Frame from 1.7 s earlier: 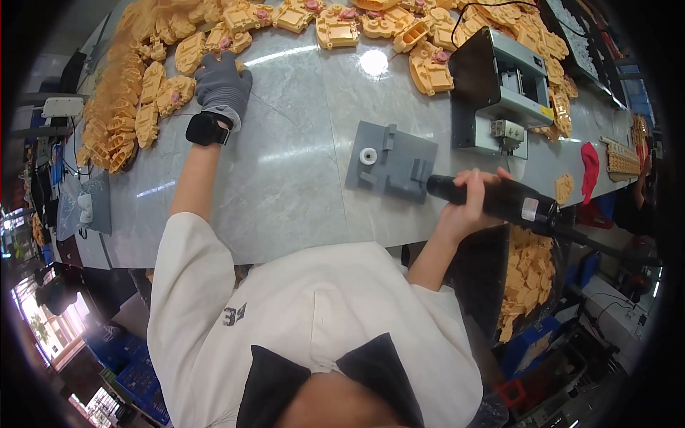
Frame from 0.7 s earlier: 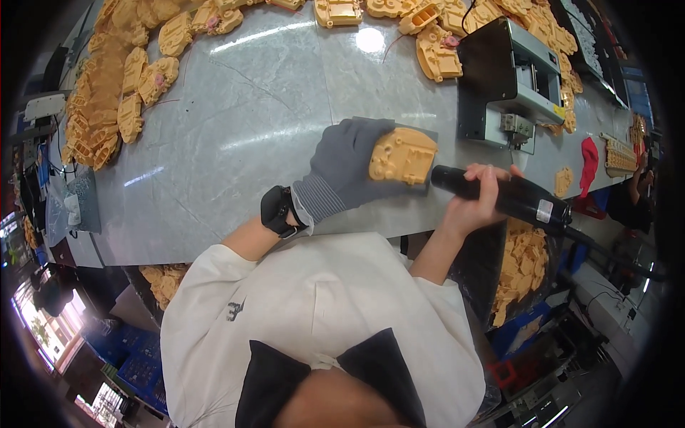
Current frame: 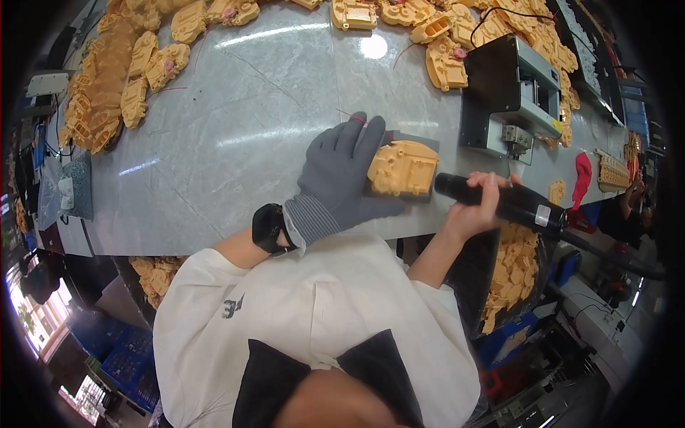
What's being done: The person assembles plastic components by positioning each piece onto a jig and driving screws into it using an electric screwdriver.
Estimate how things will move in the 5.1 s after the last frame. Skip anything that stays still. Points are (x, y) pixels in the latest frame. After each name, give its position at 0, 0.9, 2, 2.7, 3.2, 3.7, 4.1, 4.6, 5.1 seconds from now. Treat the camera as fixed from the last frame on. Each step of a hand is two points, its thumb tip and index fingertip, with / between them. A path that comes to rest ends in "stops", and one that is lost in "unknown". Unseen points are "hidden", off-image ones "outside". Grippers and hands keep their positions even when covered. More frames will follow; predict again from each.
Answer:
black electric screwdriver: (503, 201) (504, 195) (544, 242) (498, 208) (492, 196) (596, 176) (590, 178) (526, 228) (453, 200)
orange plastic housing: (404, 168) (407, 169) (397, 154) stops
left hand: (395, 198)/(381, 124) (396, 194)/(421, 143) (382, 184)/(388, 129) (376, 183)/(390, 131) (384, 180)/(393, 131) (377, 184)/(391, 134) (380, 184)/(391, 133) stops
right hand: (490, 177)/(513, 172) (490, 170)/(513, 166) (535, 220)/(575, 209) (466, 184)/(509, 166) (462, 175)/(509, 167) (590, 149)/(603, 153) (578, 148)/(602, 150) (518, 214)/(573, 192) (420, 189)/(463, 151)

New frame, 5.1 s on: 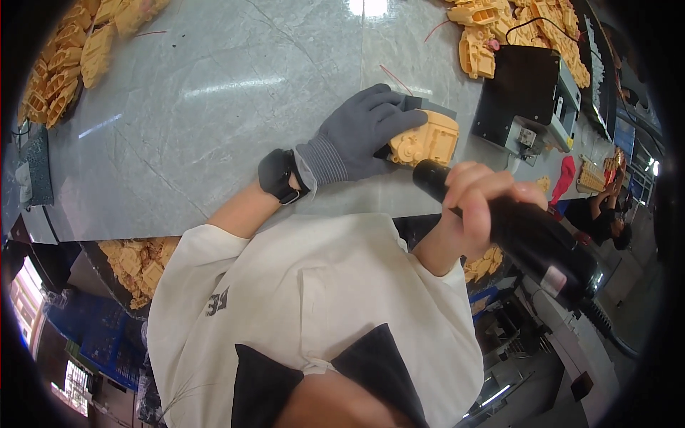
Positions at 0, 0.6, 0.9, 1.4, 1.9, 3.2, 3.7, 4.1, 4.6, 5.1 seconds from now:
black electric screwdriver: (508, 225) (496, 224) (501, 221) (589, 218) (560, 239) (541, 156) (534, 151) (532, 234) (528, 210) (530, 195)
orange plastic housing: (424, 139) (424, 139) (428, 140) (418, 140) (417, 141) (417, 143) (418, 141) (423, 139) (363, 150) hidden
left hand: (395, 159)/(422, 113) (395, 163)/(424, 115) (395, 162)/(426, 118) (387, 161)/(415, 115) (390, 167)/(411, 110) (394, 169)/(412, 108) (398, 171)/(416, 106) (423, 150)/(407, 94) (345, 166)/(342, 132) (117, 267)/(111, 281)
right hand: (473, 202)/(530, 182) (462, 203)/(512, 196) (465, 188)/(511, 179) (592, 192)/(607, 205) (559, 216)/(584, 210) (483, 108)/(530, 103) (488, 115)/(529, 105) (544, 226)/(562, 221) (532, 197)/(551, 188) (536, 185)/(550, 170)

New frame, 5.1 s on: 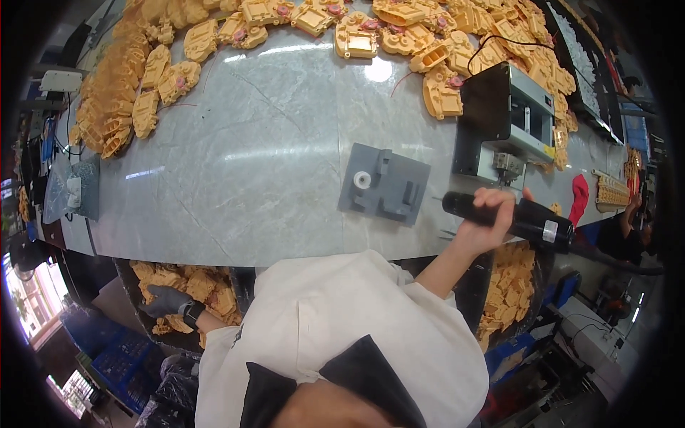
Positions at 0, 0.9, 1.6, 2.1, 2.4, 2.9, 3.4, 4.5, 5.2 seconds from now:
black electric screwdriver: (508, 217) (505, 246) (487, 227) (486, 225) (507, 251) (581, 223) (556, 211) (573, 197) (494, 248)
orange plastic housing: (428, 56) (375, 127) (394, 192) (400, 189) (402, 188) (408, 197) (394, 180) stops
left hand: (146, 280)/(137, 291) (371, 151)/(357, 121) (378, 203)/(411, 167) (385, 221)/(400, 160) (383, 235)/(404, 169) (402, 223)/(433, 179) (376, 207)/(385, 152) (373, 208)/(382, 162) (374, 205)/(387, 160)
right hand: (510, 205)/(527, 187) (500, 230)/(519, 220) (478, 214)/(497, 199) (479, 209)/(499, 196) (512, 239)/(531, 223) (585, 210)/(597, 198) (538, 192)/(557, 184) (561, 174)/(579, 173) (480, 237)/(527, 206)

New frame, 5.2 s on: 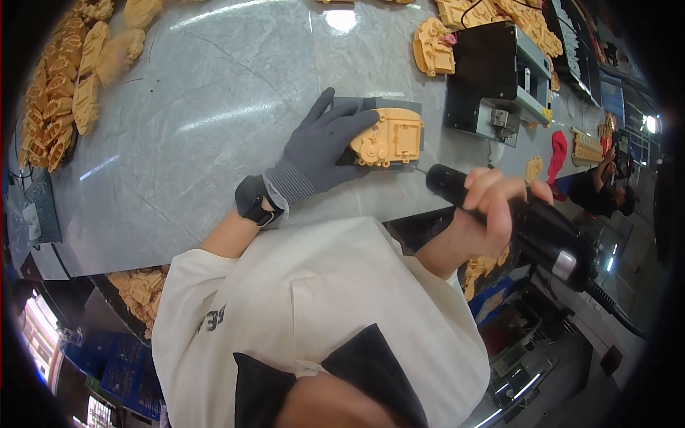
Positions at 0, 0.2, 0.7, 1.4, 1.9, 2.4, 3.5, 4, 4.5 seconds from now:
black electric screwdriver: (514, 216) (511, 207) (505, 197) (536, 222) (548, 194) (479, 213) (578, 216) (568, 213) (542, 206)
left hand: (363, 165)/(377, 115) (363, 165)/(376, 116) (359, 168)/(374, 118) (363, 172)/(368, 119) (364, 166)/(370, 114) (371, 168)/(376, 117) (362, 175)/(368, 128) (363, 169)/(369, 121) (358, 166)/(363, 119)
right hand: (500, 205)/(545, 174) (489, 191)/(532, 165) (477, 179)/(513, 155) (535, 211)/(566, 196) (540, 174)/(564, 164) (453, 200)/(516, 170) (581, 194)/(598, 191) (566, 186)/(585, 189) (539, 177)/(557, 184)

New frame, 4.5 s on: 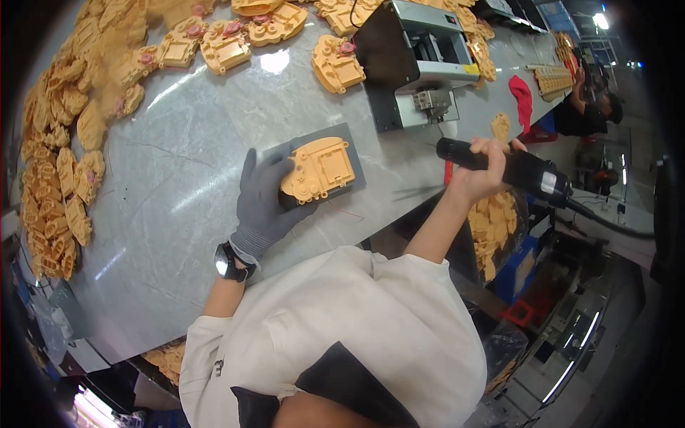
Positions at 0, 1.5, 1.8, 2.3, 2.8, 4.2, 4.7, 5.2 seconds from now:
black electric screwdriver: (506, 168) (455, 172) (407, 157) (386, 165) (393, 167) (408, 178) (405, 174) (401, 175)
left hand: (310, 204)/(292, 164) (317, 207)/(295, 159) (317, 203)/(293, 163) (318, 202)/(295, 163) (317, 199)/(294, 160) (301, 184)/(296, 171) stops
right hand: (490, 140)/(515, 136) (457, 165)/(488, 122) (383, 146)/(417, 100) (362, 157)/(386, 115) (373, 163)/(396, 120) (416, 180)/(448, 126) (410, 176)/(440, 123) (406, 178)/(434, 119)

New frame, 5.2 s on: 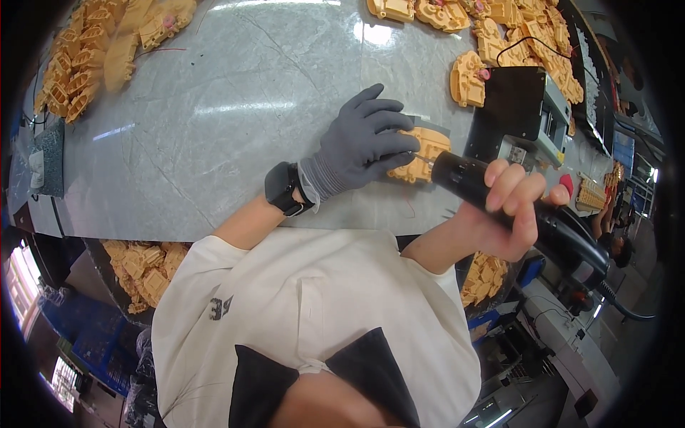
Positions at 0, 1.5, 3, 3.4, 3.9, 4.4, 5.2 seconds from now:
black electric screwdriver: (522, 209) (526, 155) (534, 202) (525, 222) (517, 233) (513, 206) (504, 199)
orange plastic housing: (417, 154) (415, 154) (115, 298) hidden hidden hidden hidden
orange plastic housing: (391, 7) (391, 7) (391, 7) (391, 7) (351, 33) (356, 134) hidden
left hand: (405, 158)/(414, 144) (402, 176)/(391, 129) (124, 295)/(119, 303) (260, 65)/(215, 14) (347, 47)/(338, 6) (354, 147)/(398, 95) (419, 180)/(450, 159)
right hand: (525, 212)/(564, 189) (483, 120)/(521, 108) (553, 218)/(556, 172) (531, 224)/(544, 190) (523, 236)/(537, 208) (511, 192)/(526, 181) (503, 185)/(514, 172)

